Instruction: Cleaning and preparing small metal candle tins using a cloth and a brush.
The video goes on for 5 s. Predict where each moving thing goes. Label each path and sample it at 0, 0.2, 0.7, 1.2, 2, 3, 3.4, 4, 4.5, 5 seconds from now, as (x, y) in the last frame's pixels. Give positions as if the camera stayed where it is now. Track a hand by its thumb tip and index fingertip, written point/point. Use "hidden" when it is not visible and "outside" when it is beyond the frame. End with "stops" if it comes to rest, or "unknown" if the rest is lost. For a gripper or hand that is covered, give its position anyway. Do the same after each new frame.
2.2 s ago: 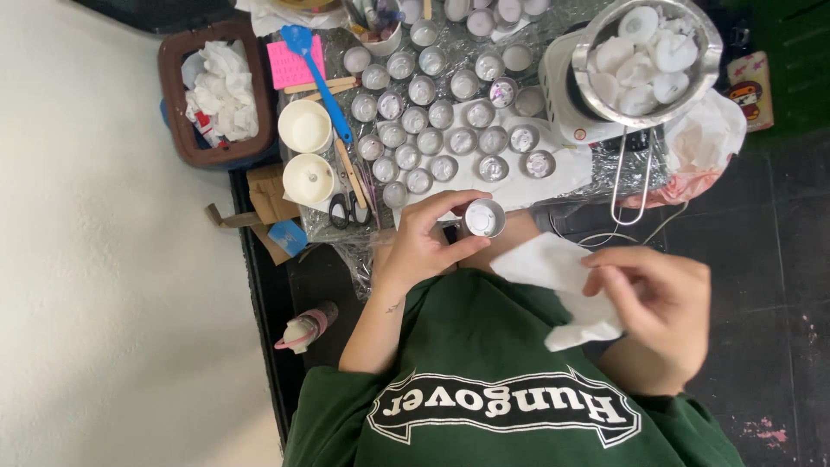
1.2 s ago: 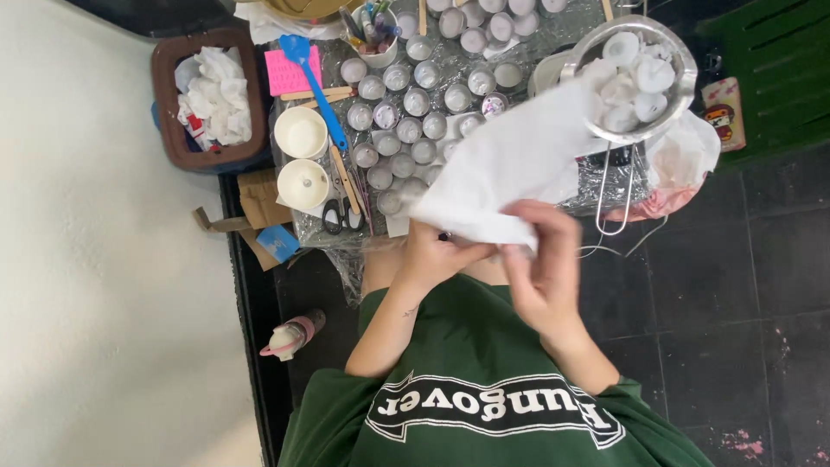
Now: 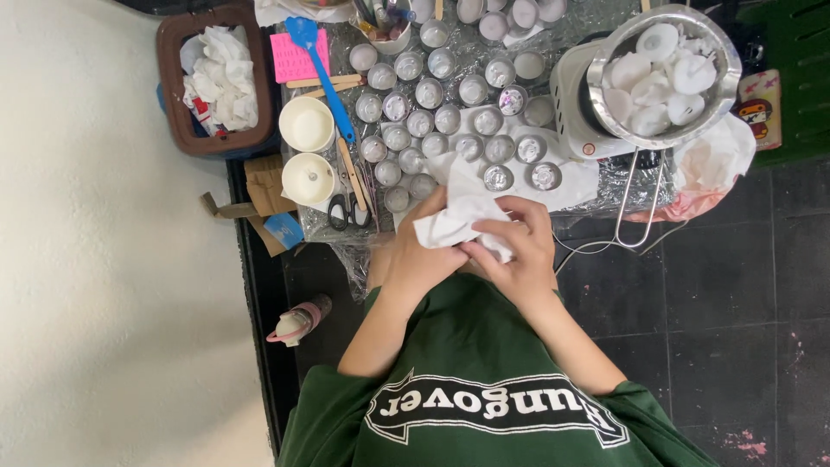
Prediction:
small metal candle tin: hidden hidden (436, 26) (453, 32) (479, 42) stops
white paper tissue: (460, 210) (467, 211) (474, 213) (481, 214) (491, 167) (499, 227) (469, 257) (363, 259) (364, 262) (348, 261)
small metal candle tin with wax residue: (499, 73) (499, 73) (499, 73) (499, 73) (488, 190) (495, 197) (479, 191) (329, 189) (348, 193) (319, 191)
left hand: (478, 240)/(477, 204) (467, 230)/(456, 199) (449, 51)/(451, 40) (496, 43)/(494, 35) (491, 182)/(487, 176) (499, 216)/(494, 175) (494, 210)/(475, 171) (349, 198)/(312, 170) (366, 204)/(329, 168) (341, 203)/(307, 174)
right hand: (468, 242)/(482, 224) (481, 231)/(485, 219) (501, 207)/(505, 207) (504, 208)/(508, 206) (533, 196)/(515, 173) (527, 196)/(519, 191) (487, 219)/(479, 203) (395, 216)/(375, 203) (388, 207)/(375, 197) (382, 216)/(370, 208)

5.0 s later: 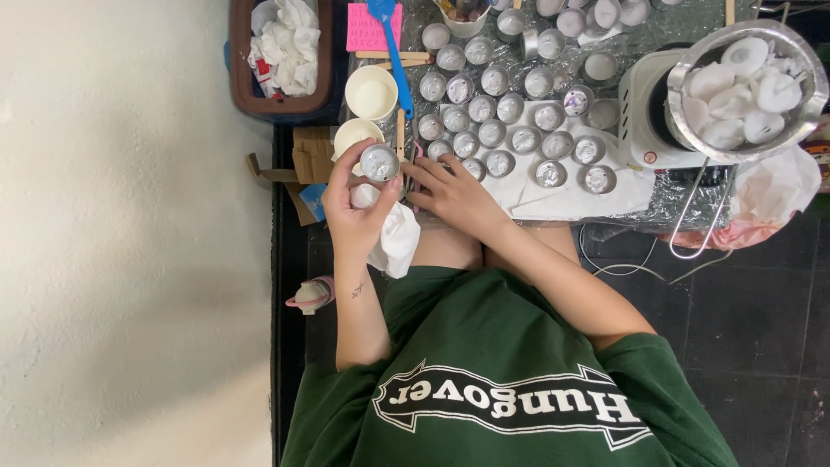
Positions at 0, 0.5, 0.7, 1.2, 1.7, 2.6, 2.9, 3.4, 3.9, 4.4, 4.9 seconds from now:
white paper tissue: (394, 237) (406, 239) (408, 241) (457, 241) (482, 247) (489, 251) (490, 251) (492, 255) (491, 255) (488, 262) (486, 267)
small metal candle tin with wax residue: (379, 163) (399, 172) (402, 175) (463, 190) (497, 216) (507, 222) (504, 220) (503, 218) (503, 222) (504, 229) (505, 231)
pink tweezers: (416, 162) (465, 182) (488, 192) (562, 222) (562, 238) (575, 224) (574, 223) (572, 230) (575, 230) (576, 233) (576, 238)
left hand: (396, 179)/(370, 144) (413, 191)/(387, 149) (419, 193)/(392, 153) (479, 205)/(454, 163) (509, 219)/(482, 194) (517, 226)/(495, 202) (513, 227)/(492, 199) (516, 225)/(491, 192) (515, 229)/(491, 196) (515, 238)/(498, 201) (514, 242)/(500, 204)
right hand: (428, 201)/(417, 191) (430, 198)/(415, 186) (434, 203)/(417, 190) (541, 208)/(560, 204) (519, 224)/(549, 227) (550, 212)/(567, 217) (540, 213)/(560, 218) (543, 220)/(562, 223) (545, 220)/(562, 222) (544, 224)/(560, 226) (545, 229)/(563, 232)

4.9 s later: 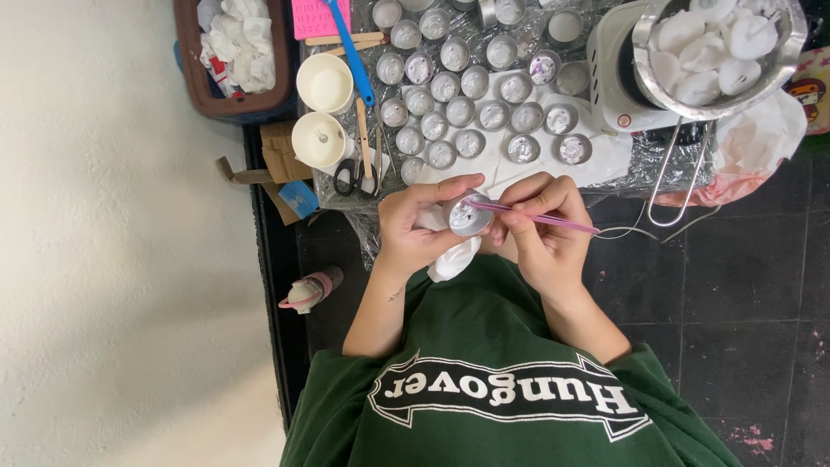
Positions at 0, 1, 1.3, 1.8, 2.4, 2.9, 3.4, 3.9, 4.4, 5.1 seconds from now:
white paper tissue: (453, 254) (456, 246) (458, 245) (460, 246) (463, 246) (467, 242) (478, 231) (489, 233) (483, 236) (467, 246)
small metal candle tin with wax residue: (471, 214) (476, 209) (475, 209) (477, 207) (480, 204) (484, 188) (493, 171) (510, 173) (508, 177) (506, 189)
pink tweezers: (534, 217) (536, 210) (532, 206) (535, 207) (539, 202) (540, 193) (615, 212) outside (807, 156) (591, 205)
left hand: (481, 225)/(459, 187) (484, 213)/(459, 182) (485, 215)/(460, 183) (491, 215)/(461, 182) (494, 214)/(464, 179) (502, 204)/(468, 165) (509, 190)/(488, 143) (523, 192)/(508, 146) (518, 195)/(504, 146) (510, 218)/(515, 158)
right hand: (509, 208)/(529, 209) (517, 200)/(530, 202) (518, 196)/(530, 200) (526, 198)/(533, 202) (542, 194)/(539, 198) (552, 183)/(542, 194) (608, 199)/(622, 202) (807, 31)/(805, 37) (787, 139)/(738, 123) (558, 206)/(564, 191)

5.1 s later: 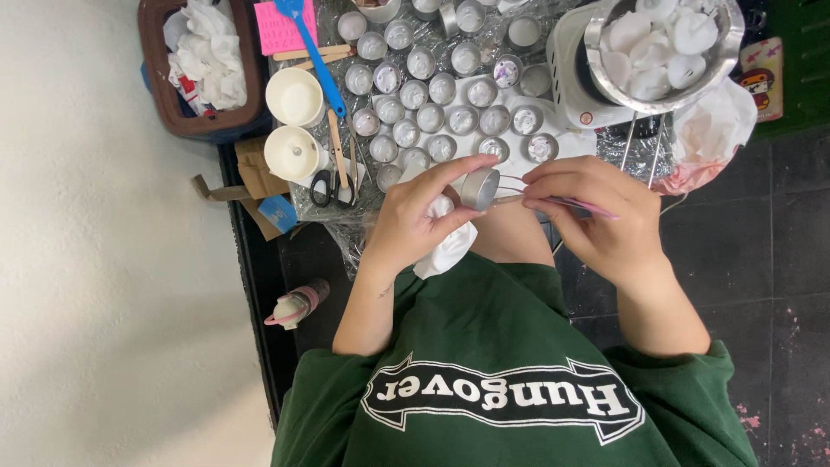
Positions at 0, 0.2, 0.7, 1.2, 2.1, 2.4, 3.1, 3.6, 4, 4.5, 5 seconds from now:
white paper tissue: (445, 246) (446, 249) (447, 249) (452, 249) (456, 252) (455, 252) (457, 250) (451, 252) (446, 274) (441, 285) (439, 292)
small metal candle tin with wax residue: (479, 188) (479, 188) (486, 194) (487, 197) (490, 205) (487, 201) (482, 184) (473, 185) (469, 201) (475, 223) (475, 236)
pink tweezers: (560, 200) (557, 216) (545, 204) (558, 203) (558, 194) (560, 200) (803, 44) (781, 37) (737, 179) (549, 279) (541, 286)
left hand: (485, 216)/(485, 158) (484, 217)/(483, 153) (487, 221)/(489, 164) (487, 224)/(492, 167) (485, 224)/(494, 174) (484, 220)/(492, 174) (487, 211)/(479, 153) (481, 212)/(473, 154) (464, 226)/(474, 157) (443, 243)/(495, 190) (443, 255)/(498, 206)
right hand: (529, 202)/(532, 187) (524, 211)/(524, 196) (512, 203)/(513, 191) (519, 199)/(522, 194) (521, 196)/(525, 189) (520, 205)/(524, 198) (767, 49)/(777, 40) (750, 49)/(754, 31) (660, 166)/(695, 158) (492, 254)/(502, 250) (485, 270)/(503, 262)

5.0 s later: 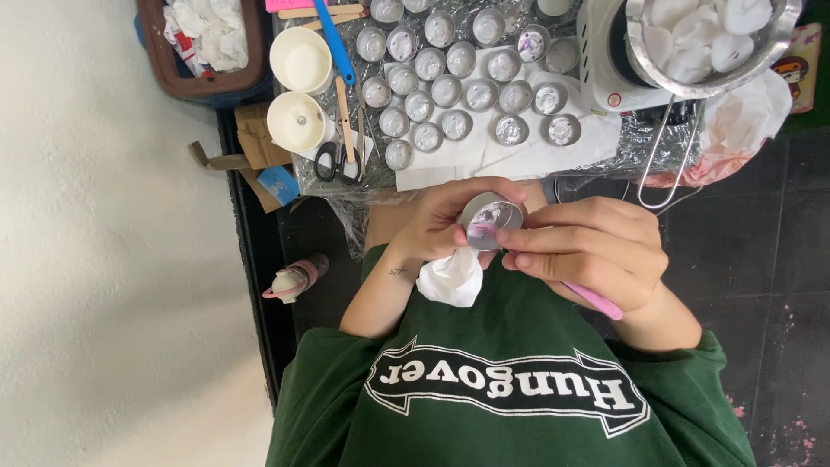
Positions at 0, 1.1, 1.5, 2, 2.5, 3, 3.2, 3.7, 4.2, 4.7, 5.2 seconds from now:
small metal candle tin with wax residue: (492, 222) (492, 213) (492, 211) (490, 212) (494, 213) (494, 214) (493, 211) stops
pink tweezers: (564, 278) (555, 283) (555, 272) (573, 263) (556, 263) (555, 265) (550, 262) (558, 260) (543, 265) (542, 263) (546, 259)
left hand: (459, 239)/(517, 191) (456, 231)/(520, 188) (454, 229)/(521, 188) (449, 224)/(517, 188) (454, 226)/(522, 196) (453, 225)/(519, 196) (451, 219)/(520, 194) stops
right hand: (504, 257)/(525, 250) (502, 254)/(530, 251) (502, 242)/(529, 245) (512, 245)/(543, 240) (500, 240)/(530, 241) (498, 237)/(530, 244) (499, 234)/(536, 242) (503, 234)/(534, 232) (502, 232)/(524, 242) (501, 226)/(530, 240) (502, 225)/(537, 236)

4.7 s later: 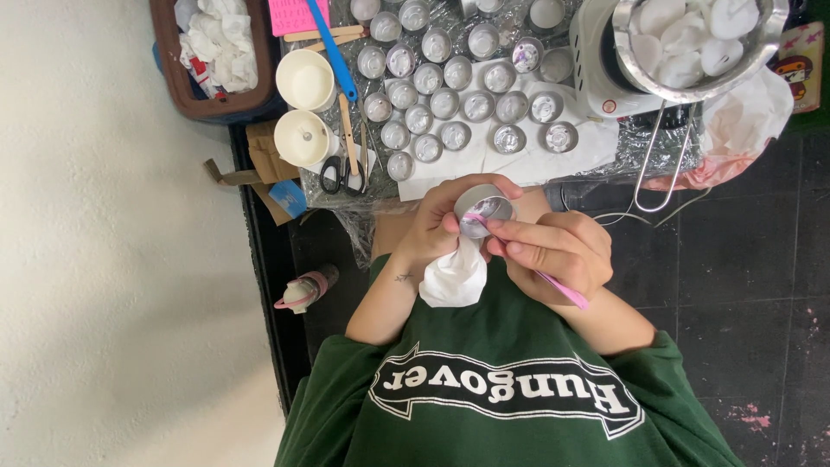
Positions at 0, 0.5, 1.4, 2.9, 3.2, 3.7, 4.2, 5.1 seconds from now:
white paper tissue: (453, 276) (452, 275) (459, 278) (464, 278) (464, 278) (464, 280) (505, 238) (588, 154)
small metal candle tin with wax residue: (484, 211) (482, 209) (488, 209) (489, 208) (489, 208) (485, 205) (535, 125) (692, 32)
pink tweezers: (532, 265) (536, 260) (537, 263) (530, 261) (532, 260) (541, 250) (698, 208) (800, 32)
left hand: (448, 227)/(512, 192) (443, 223)/(510, 190) (453, 225)/(519, 189) (457, 233)/(515, 184) (455, 230)/(508, 180) (458, 234)/(505, 177) (511, 141)/(551, 94) (700, 56)/outside
right hand: (491, 229)/(518, 242) (492, 228)/(524, 238) (496, 224)/(522, 238) (483, 229)/(521, 237) (485, 229)/(521, 239) (500, 221)/(536, 230) (648, 174)/(694, 177) (743, 35)/(813, 18)

